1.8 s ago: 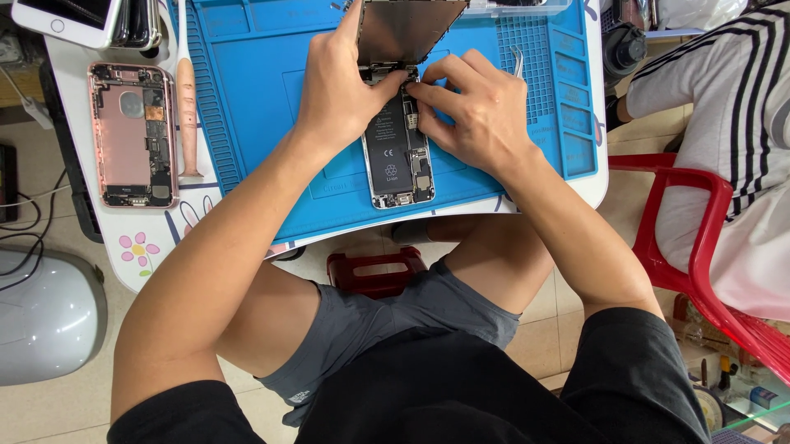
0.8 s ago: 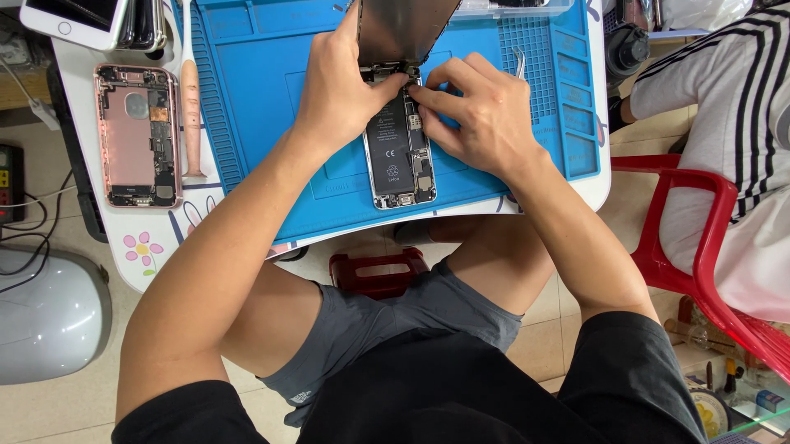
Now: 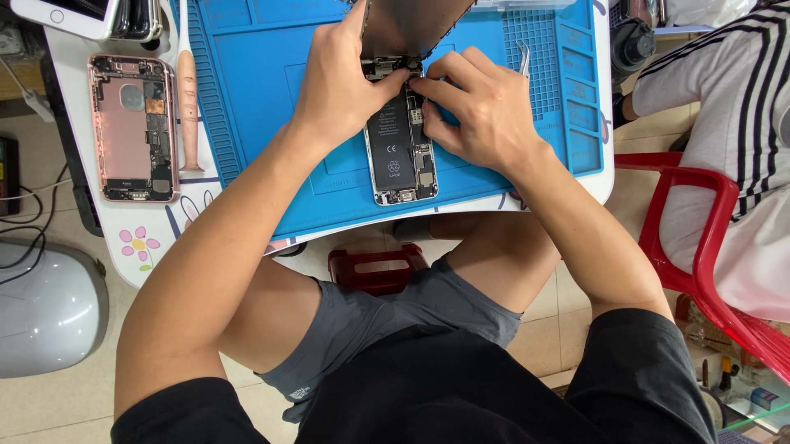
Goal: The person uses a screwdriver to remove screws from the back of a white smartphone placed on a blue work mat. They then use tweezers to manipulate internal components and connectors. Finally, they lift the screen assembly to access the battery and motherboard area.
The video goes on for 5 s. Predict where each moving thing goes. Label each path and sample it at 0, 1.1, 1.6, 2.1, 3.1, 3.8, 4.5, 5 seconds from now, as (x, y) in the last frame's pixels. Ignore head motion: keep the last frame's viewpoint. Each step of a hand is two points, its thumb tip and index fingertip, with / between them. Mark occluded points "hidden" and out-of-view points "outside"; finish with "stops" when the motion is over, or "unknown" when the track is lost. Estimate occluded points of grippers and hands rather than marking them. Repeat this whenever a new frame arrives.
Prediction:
left hand: (404, 68)/(392, 28) (406, 67)/(393, 13) (407, 69)/(393, 24) (407, 69)/(397, 9) (406, 68)/(404, 20) (407, 67)/(404, 27) stops

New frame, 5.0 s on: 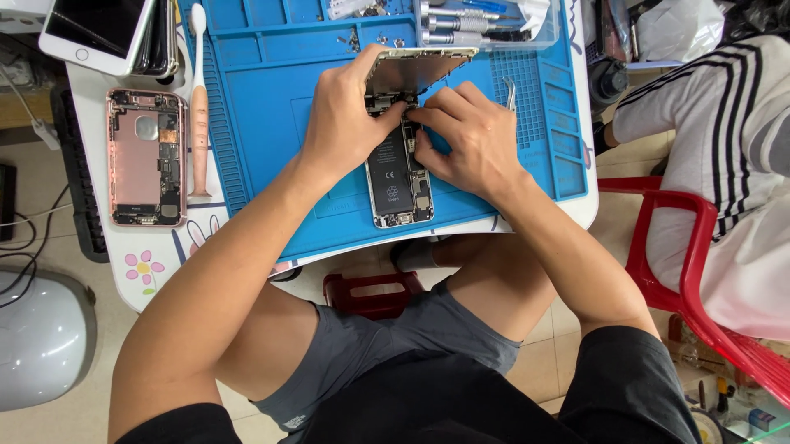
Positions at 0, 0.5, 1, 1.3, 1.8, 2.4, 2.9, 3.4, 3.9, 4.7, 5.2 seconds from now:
white smartphone screen assembly: (412, 70) (413, 70) (414, 70) (412, 69) (413, 72) (410, 68) (411, 64) (419, 82) stops
left hand: (402, 99)/(398, 68) (400, 102)/(396, 72) (406, 102)/(396, 71) (403, 102)/(396, 58) (401, 103)/(397, 69) (392, 99)/(393, 70) (401, 94)/(394, 82) (400, 92)/(406, 86) (401, 94)/(399, 94) (402, 93)/(411, 87) (403, 94)/(400, 96)

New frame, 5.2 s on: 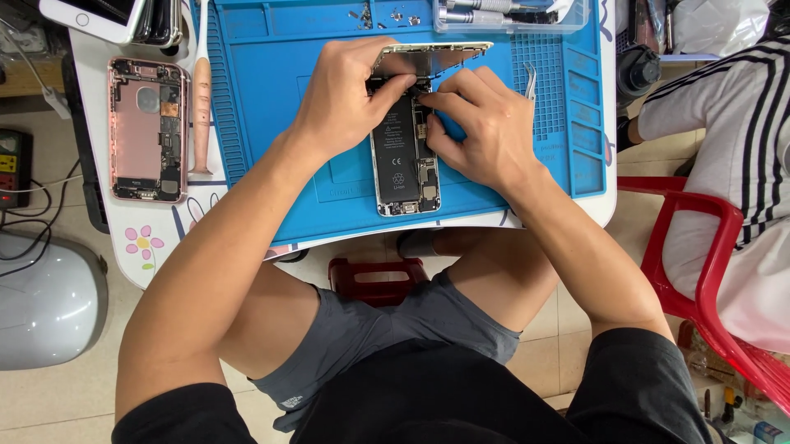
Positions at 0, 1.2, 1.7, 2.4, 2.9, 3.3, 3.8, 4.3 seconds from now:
white smartphone screen assembly: (426, 59) (427, 57) (428, 58) (427, 55) (421, 103) (417, 117) (426, 99) (432, 84)
left hand: (413, 72)/(410, 75) (412, 72)/(413, 70) (412, 88)/(426, 36) (414, 83)/(422, 34) (423, 95)/(423, 40) (382, 92)/(423, 77) (402, 84)/(426, 75) (398, 81)/(430, 62)
right hand: (434, 104)/(423, 99) (434, 101)/(424, 97) (434, 99)/(427, 97) (434, 98)/(422, 95) (439, 99)/(441, 106) (433, 103)/(447, 110) (439, 102)/(448, 99) (438, 96)/(427, 98)

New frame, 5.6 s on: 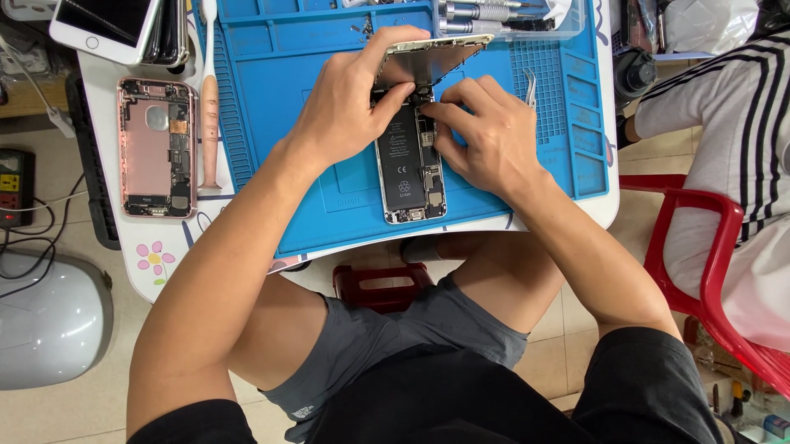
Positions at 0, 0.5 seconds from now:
left hand: (406, 86)/(424, 36) (411, 85)/(416, 53)

